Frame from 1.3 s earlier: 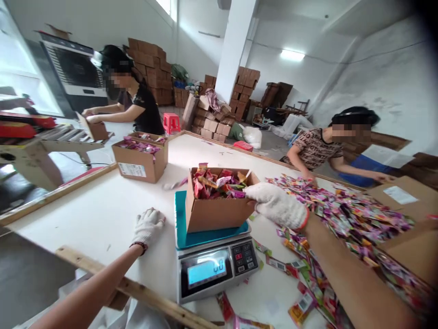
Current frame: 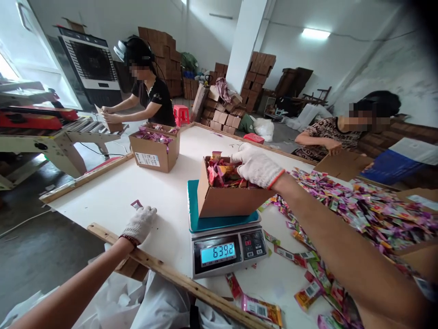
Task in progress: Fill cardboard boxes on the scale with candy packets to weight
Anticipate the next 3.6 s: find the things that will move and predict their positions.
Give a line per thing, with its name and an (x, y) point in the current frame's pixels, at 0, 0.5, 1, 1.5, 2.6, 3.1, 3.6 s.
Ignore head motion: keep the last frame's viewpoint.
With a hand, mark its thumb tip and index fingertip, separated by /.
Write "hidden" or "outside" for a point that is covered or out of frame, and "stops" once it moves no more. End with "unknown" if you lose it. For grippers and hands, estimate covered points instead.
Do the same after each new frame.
left hand: (150, 215)/(154, 217) (148, 218)/(153, 218) (174, 269)/(186, 271) outside outside/(227, 323) outside outside
right hand: (236, 169)/(228, 167) (266, 170)/(260, 158) (320, 134)/(308, 130) (304, 168)/(304, 155) (273, 167)/(272, 170) (273, 161)/(271, 153) (241, 175)/(249, 183)

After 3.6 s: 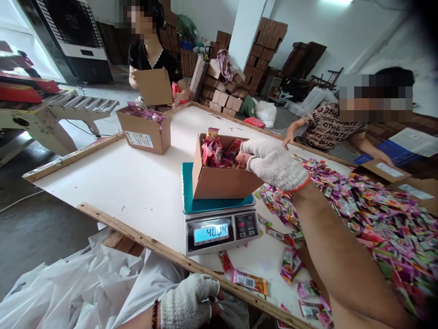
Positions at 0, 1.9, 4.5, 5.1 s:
open cardboard box of candy: (224, 170) (107, 146) stops
open cardboard box of candy: hidden (216, 169) (230, 172) (230, 172)
left hand: (214, 315)/(222, 304) (148, 207)/(147, 203) (147, 206)/(145, 208) (147, 206)/(144, 208)
right hand: (238, 156)/(246, 164) (237, 155)/(243, 141) (304, 125)/(310, 113) (272, 95)/(272, 95)

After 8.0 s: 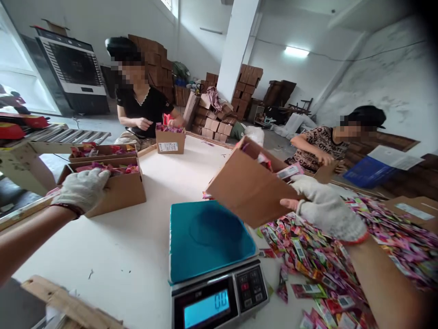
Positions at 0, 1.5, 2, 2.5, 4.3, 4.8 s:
open cardboard box of candy: (253, 186) (227, 230) (227, 230) (227, 230) hidden (97, 213)
labeled cardboard box of candy: hidden hidden hidden hidden (345, 273) (234, 242)
handful of colorful candy packets: hidden (343, 221) (348, 180) (345, 194) hidden hidden
right hand: (278, 199)/(278, 197) (326, 205)/(326, 193) (317, 188)/(316, 185) (311, 196)/(314, 200) (379, 296)/(418, 321) (258, 226)/(259, 194)

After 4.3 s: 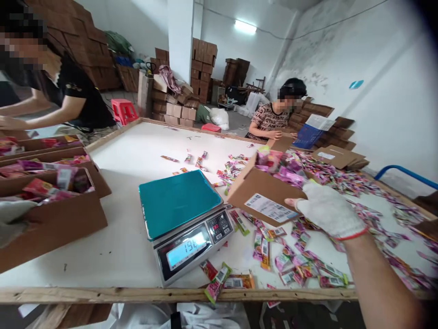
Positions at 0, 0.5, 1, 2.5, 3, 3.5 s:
open cardboard box of candy: hidden (44, 209) (35, 212) stops
labeled cardboard box of candy: (268, 190) (185, 183) stops
right hand: (286, 197)/(301, 201) (205, 171)/(206, 150) (170, 164)/(179, 149) (208, 143)/(208, 142) (211, 153)/(208, 141) (268, 127)/(265, 123)

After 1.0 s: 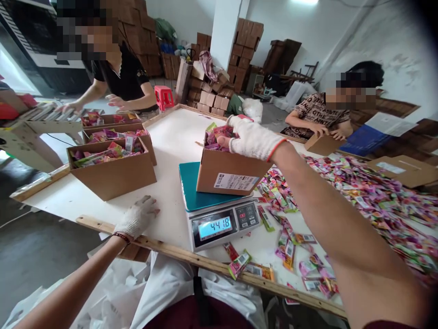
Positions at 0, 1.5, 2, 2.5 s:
right hand: (216, 146)/(224, 133) (253, 131)/(254, 129) (257, 140)/(255, 128) (333, 118)/(328, 113)

